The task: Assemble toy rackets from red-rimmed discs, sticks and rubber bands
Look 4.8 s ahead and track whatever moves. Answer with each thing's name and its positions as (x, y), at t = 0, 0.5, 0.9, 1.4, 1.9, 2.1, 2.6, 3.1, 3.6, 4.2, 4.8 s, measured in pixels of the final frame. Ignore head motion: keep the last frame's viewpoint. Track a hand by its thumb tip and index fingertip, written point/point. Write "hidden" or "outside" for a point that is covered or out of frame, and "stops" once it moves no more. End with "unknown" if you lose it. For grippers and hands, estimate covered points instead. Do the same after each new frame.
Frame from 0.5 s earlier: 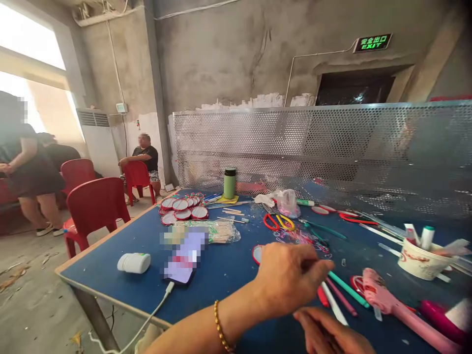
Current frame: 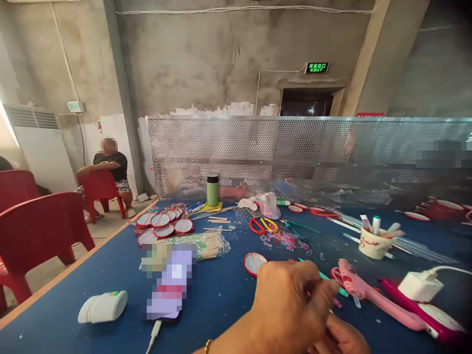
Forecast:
wooden craft stick: hidden hidden (267, 236) (270, 253) (271, 257) (272, 257) (263, 248) (282, 328) outside outside outside
coral-pink marker pen: (308, 287) (308, 287) (308, 287) (308, 287) (299, 290) (298, 290) (332, 260) (321, 283) outside (327, 334) (328, 338)
left hand: (334, 287)/(312, 303) (286, 245)/(273, 261) (273, 233)/(274, 243) (272, 245)/(271, 243) (276, 247)/(275, 247) (278, 250)/(276, 249) (273, 237)/(267, 237) (292, 302)/(286, 310) (300, 334)/(295, 353) (299, 327)/(292, 343) (300, 328)/(295, 347)

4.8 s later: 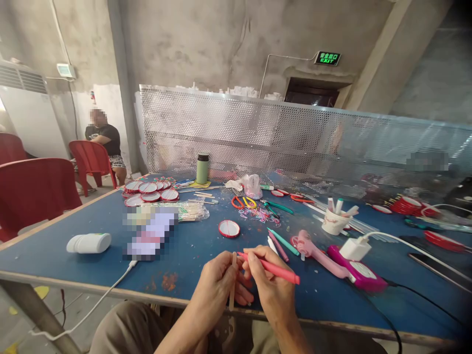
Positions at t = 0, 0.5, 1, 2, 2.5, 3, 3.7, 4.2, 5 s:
left hand: (247, 257)/(243, 273) (248, 262)/(242, 277) (248, 264)/(242, 279) (245, 267)/(243, 281) stops

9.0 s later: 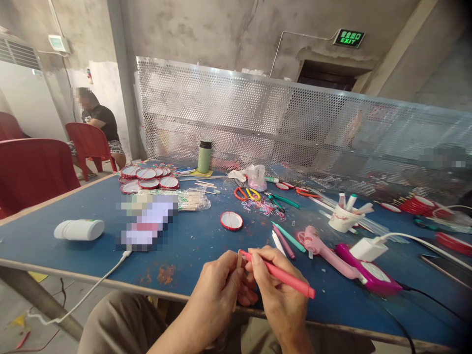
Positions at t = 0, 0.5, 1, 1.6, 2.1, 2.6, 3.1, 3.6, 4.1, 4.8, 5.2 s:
wooden craft stick: (238, 268) (238, 268) (239, 268) (239, 268) (239, 269) (239, 269) (239, 271) (239, 274) (237, 282) stops

